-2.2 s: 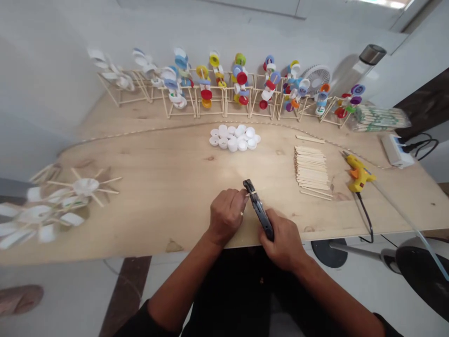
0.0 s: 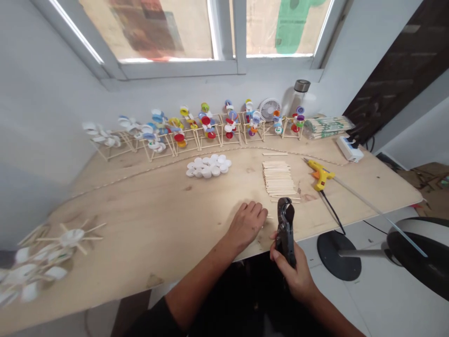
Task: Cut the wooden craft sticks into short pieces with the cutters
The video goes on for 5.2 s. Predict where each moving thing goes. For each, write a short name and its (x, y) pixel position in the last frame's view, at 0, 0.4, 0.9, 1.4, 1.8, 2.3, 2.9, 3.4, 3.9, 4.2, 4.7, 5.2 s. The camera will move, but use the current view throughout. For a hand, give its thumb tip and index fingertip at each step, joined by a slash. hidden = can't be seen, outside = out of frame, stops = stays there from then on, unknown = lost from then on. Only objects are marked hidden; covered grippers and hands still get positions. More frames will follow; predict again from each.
black cutting pliers: (286, 230) (286, 227) (283, 226) (277, 223) (287, 226) (287, 226) (285, 228) (284, 229) (282, 223) (270, 214) (266, 214) (265, 214)
thin wooden craft stick: hidden hidden hidden hidden hidden hidden (246, 207) (248, 207) (238, 211) (251, 220) (249, 227) (247, 224)
left hand: (263, 217)/(263, 218) (257, 209)/(258, 209) (242, 179)/(244, 179) (225, 180)/(230, 177) (264, 203)/(265, 201) (273, 208)/(273, 205) (233, 216)/(234, 214) (239, 211)/(240, 213) (240, 215)/(239, 220) (248, 227)/(245, 228) (249, 229)/(249, 232) (246, 228)/(245, 230)
right hand: (275, 250)/(272, 241) (276, 245)/(272, 237) (273, 244)/(269, 236) (267, 241)/(265, 234) (274, 240)/(271, 233) (274, 241)/(272, 234) (272, 242)/(269, 237) (271, 243)/(268, 238) (270, 239)/(268, 229) (259, 235)/(258, 225) (255, 235)/(253, 232) (257, 236)/(254, 221)

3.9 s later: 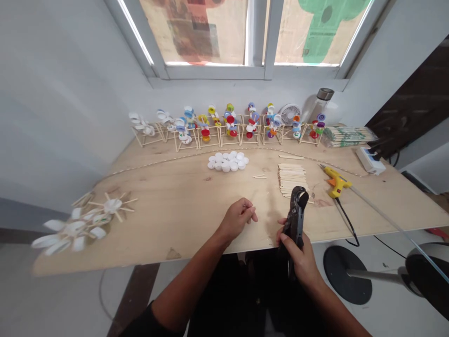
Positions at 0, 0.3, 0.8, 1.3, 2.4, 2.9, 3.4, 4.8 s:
black cutting pliers: (295, 220) (284, 210) (280, 209) (279, 209) (279, 210) (280, 210) (280, 210) (265, 221)
thin wooden craft stick: (253, 205) (264, 214) (261, 220) (260, 218) (258, 218) (259, 218) (260, 218) (248, 201)
left hand: (255, 208)/(253, 212) (262, 219)/(258, 220) (263, 221)/(261, 224) (260, 220)/(258, 222) (263, 217)/(263, 224) (263, 218)/(263, 223) (263, 218)/(263, 223) (248, 203)/(245, 203)
right hand: (283, 233)/(280, 225) (272, 228)/(271, 219) (268, 226)/(266, 225) (270, 228)/(268, 215) (268, 229)/(266, 216) (269, 229)/(268, 215) (269, 229)/(268, 215) (257, 242)/(253, 232)

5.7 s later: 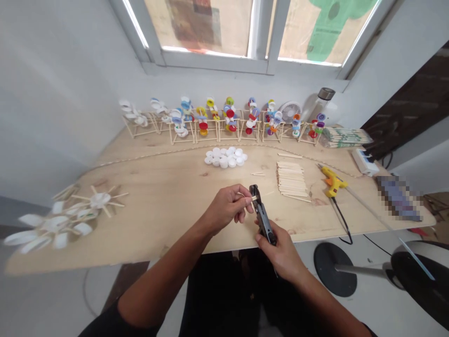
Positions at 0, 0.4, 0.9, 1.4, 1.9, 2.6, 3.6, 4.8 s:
black cutting pliers: (262, 216) (264, 215) (264, 214) (261, 212) (257, 207) stops
left hand: (255, 200)/(250, 200) (258, 199)/(253, 199) (257, 199)/(253, 198) (254, 195)/(249, 196) (250, 191)/(248, 192) (242, 190)/(239, 190) (249, 195)/(248, 196) (248, 196)/(247, 192)
right hand: (257, 236)/(254, 225) (261, 235)/(257, 224) (261, 233)/(258, 225) (258, 230)/(255, 223) (255, 225)/(254, 219) (255, 227)/(255, 222) stops

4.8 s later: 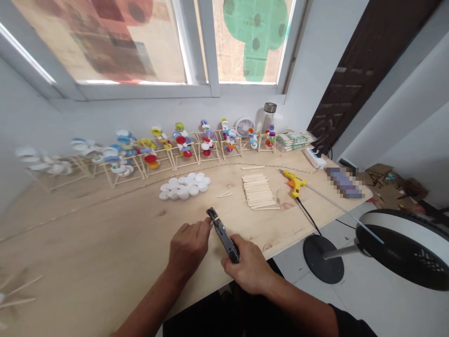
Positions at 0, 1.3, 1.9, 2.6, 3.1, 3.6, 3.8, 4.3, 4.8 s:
black cutting pliers: (223, 235) (224, 247) (226, 253) (228, 255) (227, 257) (226, 256) (224, 255) (222, 249) (220, 246)
thin wooden craft stick: (213, 221) (211, 231) (212, 238) (215, 241) (216, 242) (213, 241) (212, 241) (210, 234) (209, 231)
left hand: (212, 226)/(211, 222) (205, 240)/(209, 236) (205, 249)/(211, 244) (206, 253)/(212, 249) (206, 255)/(211, 256) (204, 254)/(208, 258) (204, 252)/(209, 252) (203, 245)/(207, 243) (203, 241)/(206, 237)
right hand: (226, 261)/(226, 253) (226, 275)/(221, 253) (232, 280)/(224, 253) (235, 278)/(227, 250) (236, 276)/(227, 251) (233, 277)/(226, 254) (233, 275)/(225, 258) (229, 268)/(225, 260) (228, 266)/(226, 261)

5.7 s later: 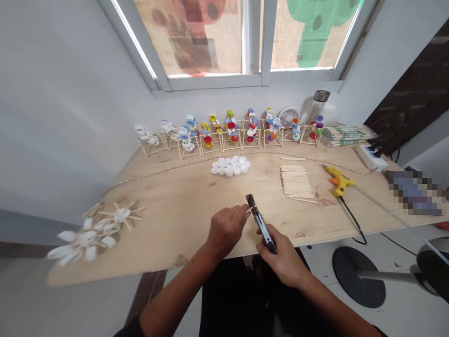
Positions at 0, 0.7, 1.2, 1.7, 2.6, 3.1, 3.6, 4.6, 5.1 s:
left hand: (247, 215)/(249, 210) (245, 217)/(247, 213) (243, 213)/(246, 207) (245, 213)/(246, 210) (244, 214)/(246, 218) (245, 211)/(247, 207) (245, 215)/(250, 211) (246, 223)/(249, 232) (242, 217)/(246, 210)

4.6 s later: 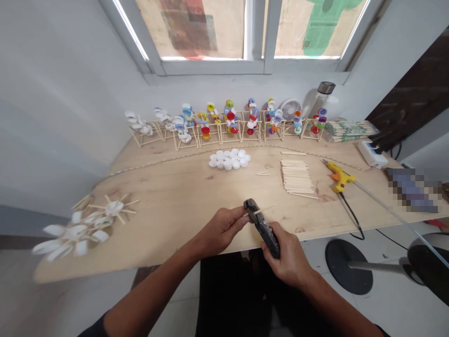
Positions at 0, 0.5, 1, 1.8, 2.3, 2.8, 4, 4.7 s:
black cutting pliers: (262, 228) (259, 222) (259, 226) (258, 228) (257, 217) (256, 214) (254, 211) (275, 205)
thin wooden craft stick: (255, 213) (251, 206) (251, 210) (249, 211) (248, 203) (245, 201) (241, 199) (244, 197)
left hand: (248, 220)/(250, 228) (243, 213)/(247, 206) (243, 219)/(249, 214) (243, 218)/(245, 225) (244, 209)/(248, 208) (242, 206)/(246, 205) (239, 202)/(242, 200) (246, 198)/(248, 198)
right hand: (266, 247)/(262, 234) (261, 243)/(261, 238) (262, 245)/(261, 237) (260, 246)/(263, 245) (261, 236)/(262, 234) (261, 230)/(261, 231) (258, 225)/(259, 227) (270, 222)/(266, 218)

